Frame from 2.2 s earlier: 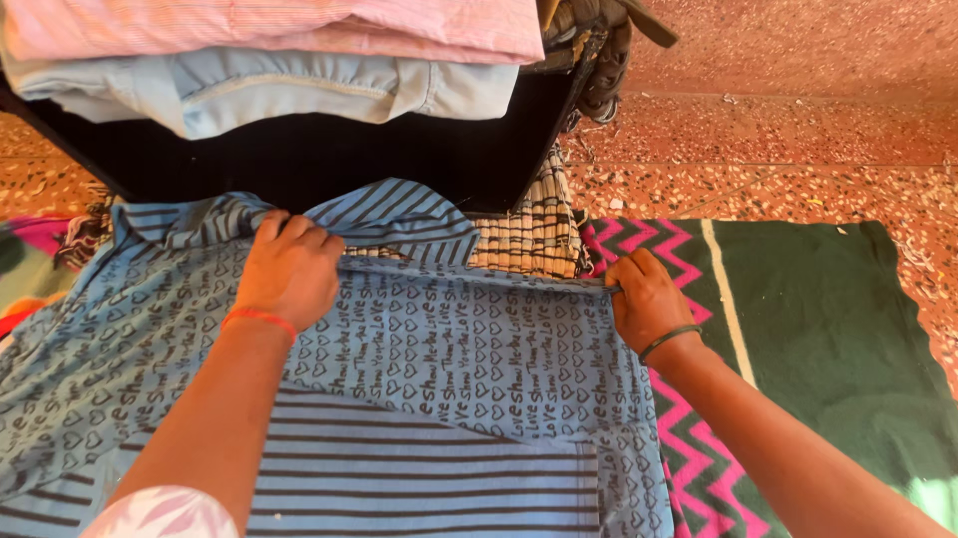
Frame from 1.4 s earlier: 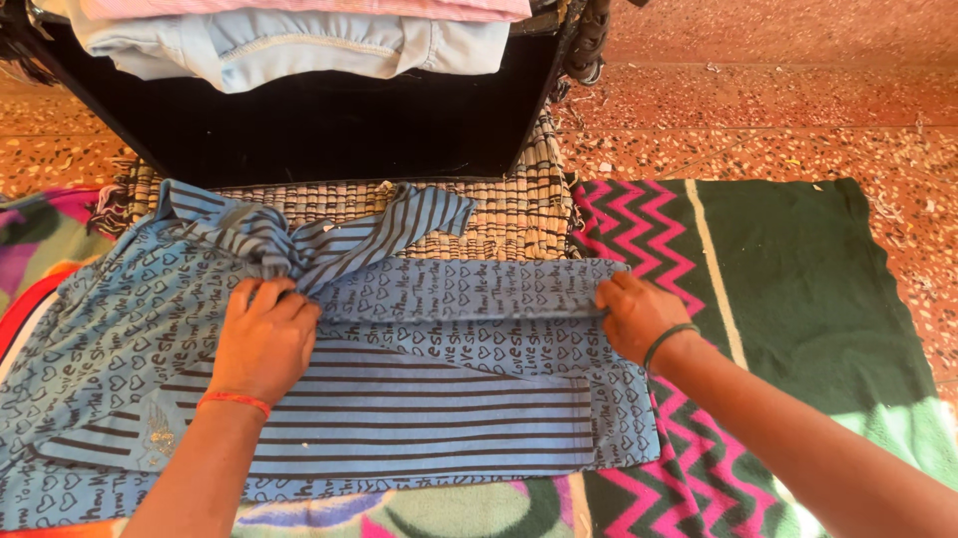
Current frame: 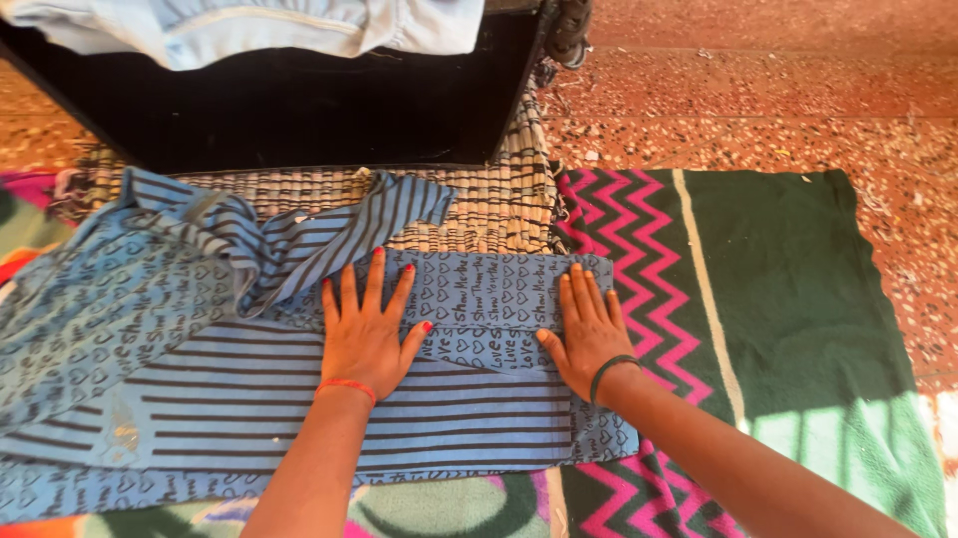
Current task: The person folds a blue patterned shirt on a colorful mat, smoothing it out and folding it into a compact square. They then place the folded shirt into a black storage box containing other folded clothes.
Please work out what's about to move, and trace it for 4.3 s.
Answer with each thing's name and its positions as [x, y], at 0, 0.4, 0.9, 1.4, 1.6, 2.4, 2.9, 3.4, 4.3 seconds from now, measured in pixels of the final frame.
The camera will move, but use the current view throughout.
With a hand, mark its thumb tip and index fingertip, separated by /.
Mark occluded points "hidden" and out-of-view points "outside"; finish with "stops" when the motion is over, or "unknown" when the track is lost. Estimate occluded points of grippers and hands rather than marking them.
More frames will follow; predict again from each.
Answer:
blue patterned shirt with striped sleeves: [307, 359] [297, 353] [268, 360] [277, 364] [269, 357] [268, 357] [214, 388] [182, 410] [260, 373]
left hand: [427, 323]/[408, 268] [404, 333]/[411, 275] [299, 297]/[306, 257] [330, 258]/[325, 249] [304, 234]/[299, 235] [299, 269]/[305, 264] [201, 295]/[224, 297] [92, 385]/[91, 346] [92, 364]/[109, 323]
right hand: [542, 328]/[571, 272] [507, 333]/[508, 283] [466, 370]/[453, 326] [465, 365]/[461, 338] [465, 373]/[454, 336] [473, 377]/[452, 329] [320, 329]/[306, 243] [199, 345]/[212, 334] [280, 358]/[276, 356]

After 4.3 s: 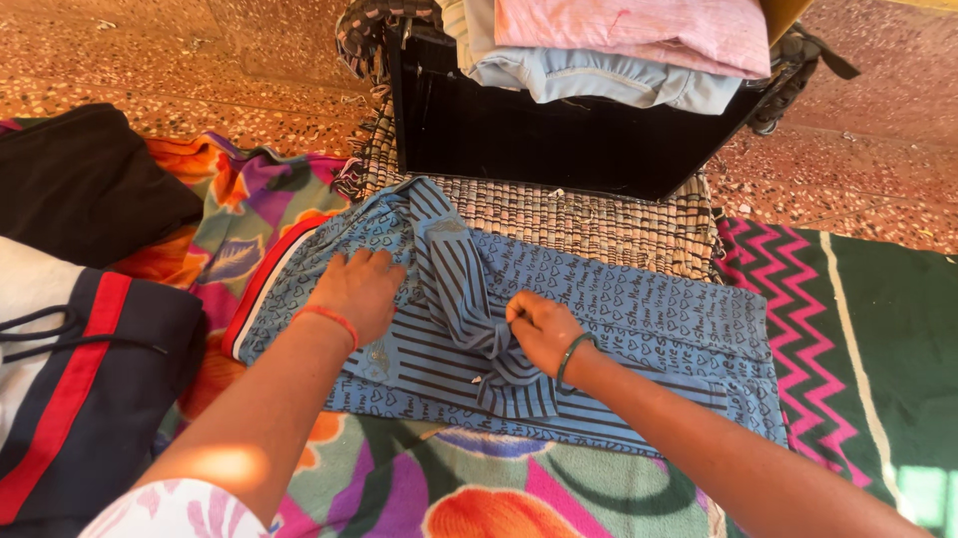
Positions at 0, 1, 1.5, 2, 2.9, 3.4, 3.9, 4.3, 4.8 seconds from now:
left hand: [385, 303]/[397, 276] [400, 210]/[409, 205] [345, 262]/[355, 245] [344, 294]/[350, 269] [378, 309]/[409, 255] [387, 319]/[415, 297] [352, 306]/[365, 276] [359, 346]/[381, 310] [340, 331]/[357, 307]
right hand: [517, 323]/[512, 322] [522, 327]/[514, 318] [481, 327]/[485, 303] [462, 354]/[477, 324] [464, 322]/[470, 320] [483, 309]/[482, 291] [528, 313]/[521, 295] [525, 303]/[525, 298] [529, 299]/[531, 296]

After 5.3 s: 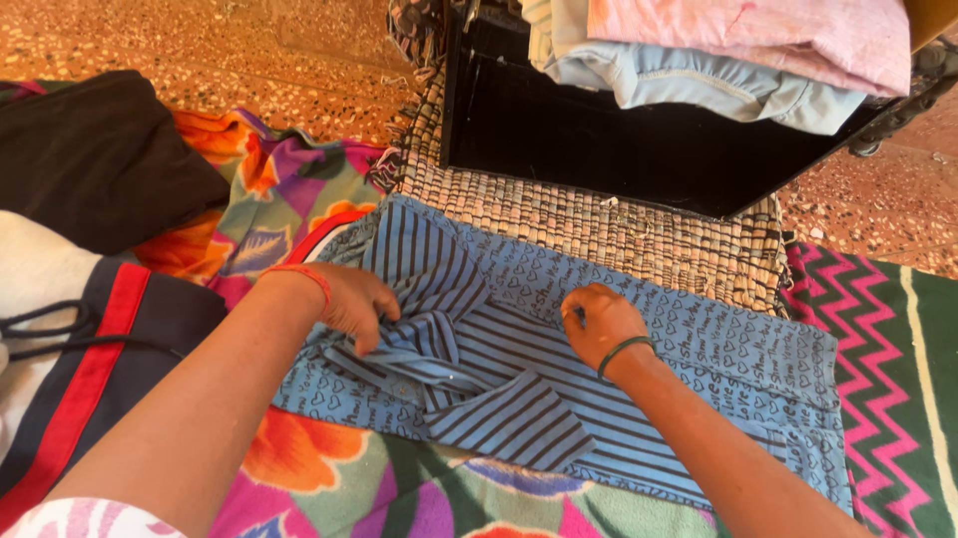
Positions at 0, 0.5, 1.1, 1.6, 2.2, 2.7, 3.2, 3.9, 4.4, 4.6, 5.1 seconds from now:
blue patterned shirt with striped sleeves: [539, 359] [539, 345] [533, 344] [531, 345] [533, 351] [537, 368] [543, 369] [544, 379] [533, 361] [536, 356] [542, 366]
left hand: [362, 352]/[394, 321] [485, 270]/[476, 218] [443, 250]/[430, 196] [456, 258]/[444, 203] [418, 291]/[419, 234] [384, 335]/[384, 273] [376, 396]/[394, 315] [361, 341]/[387, 318] [369, 342]/[380, 323] [375, 349]/[385, 318] [366, 361]/[387, 293]
right hand: [569, 315]/[568, 311] [515, 302]/[531, 247] [511, 303]/[528, 245] [509, 303]/[527, 246] [507, 334]/[518, 291] [479, 413]/[494, 366] [484, 400]/[491, 379] [627, 371]/[611, 353] [655, 430]/[653, 404] [629, 433]/[615, 393] [668, 453]/[655, 427]

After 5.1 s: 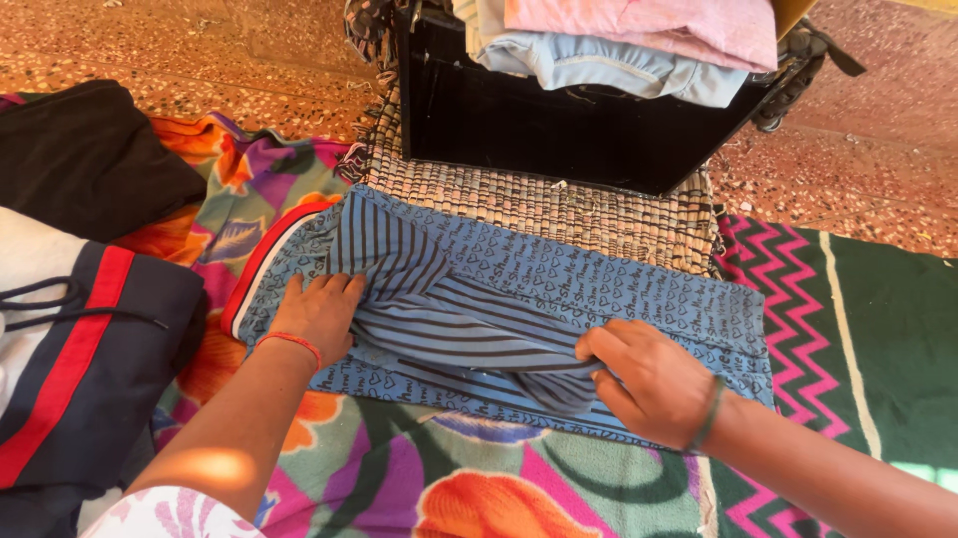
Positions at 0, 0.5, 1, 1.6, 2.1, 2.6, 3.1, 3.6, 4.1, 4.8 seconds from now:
left hand: [344, 338]/[358, 276] [345, 307]/[371, 261] [345, 261]/[364, 254] [370, 219]/[372, 220] [375, 223]/[373, 216] [358, 212]/[355, 201] [348, 234]/[347, 219] [361, 255]/[351, 223] [355, 273]/[346, 235] [355, 277]/[349, 240]
right hand: [601, 376]/[588, 356] [614, 468]/[592, 439] [714, 275]/[706, 275] [681, 283]/[686, 286] [677, 276]/[693, 277] [693, 273]/[703, 268] [641, 288]/[645, 262] [587, 306]/[585, 290] [417, 347]/[399, 303] [459, 281]/[449, 278]

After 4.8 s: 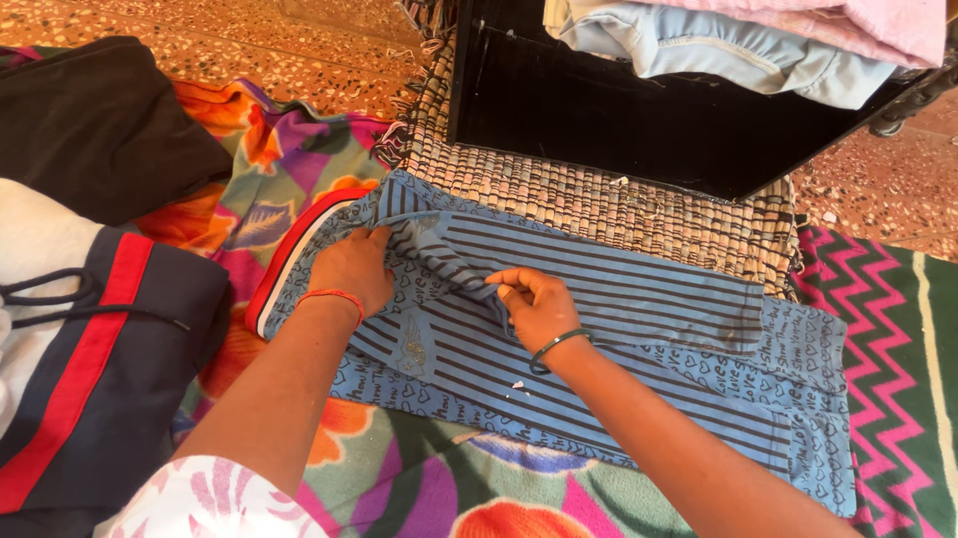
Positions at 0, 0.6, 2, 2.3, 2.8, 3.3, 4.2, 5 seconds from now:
left hand: [384, 273]/[381, 230] [398, 241]/[380, 233] [405, 205]/[388, 222] [404, 223]/[376, 218] [368, 223]/[367, 206] [370, 242]/[383, 211] [362, 276]/[390, 226] [478, 344]/[466, 271]
right hand: [501, 290]/[490, 285] [493, 307]/[482, 304] [531, 311]/[537, 276] [531, 311]/[537, 278] [530, 311]/[536, 277] [468, 346]/[473, 314] [471, 350]/[473, 340] [631, 379]/[637, 327]

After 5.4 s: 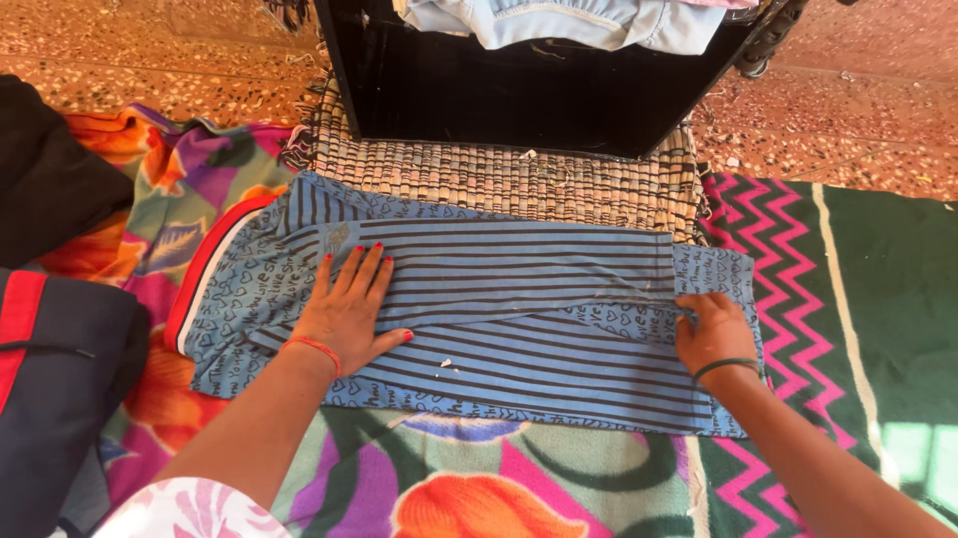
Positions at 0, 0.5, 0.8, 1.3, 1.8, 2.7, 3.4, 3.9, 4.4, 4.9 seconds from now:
blue patterned shirt with striped sleeves: [467, 311] [466, 300] [464, 298] [469, 300] [461, 293] [484, 323] [492, 332] [485, 330] [498, 322] [483, 320]
left hand: [408, 333]/[386, 260] [406, 333]/[398, 265] [406, 332]/[398, 265] [417, 316]/[402, 263] [445, 303]/[437, 241] [575, 332]/[582, 267] [794, 444]/[740, 386] [750, 426]/[732, 399] [745, 411]/[734, 406] [704, 419]/[700, 414]
right hand: [680, 315]/[679, 298] [652, 296]/[649, 291] [662, 290]/[659, 284] [647, 289]/[649, 269] [571, 277]/[594, 226] [802, 314]/[796, 268] [724, 296]/[729, 294] [713, 297]/[733, 298] [721, 288]/[748, 267] [707, 260]/[721, 236]

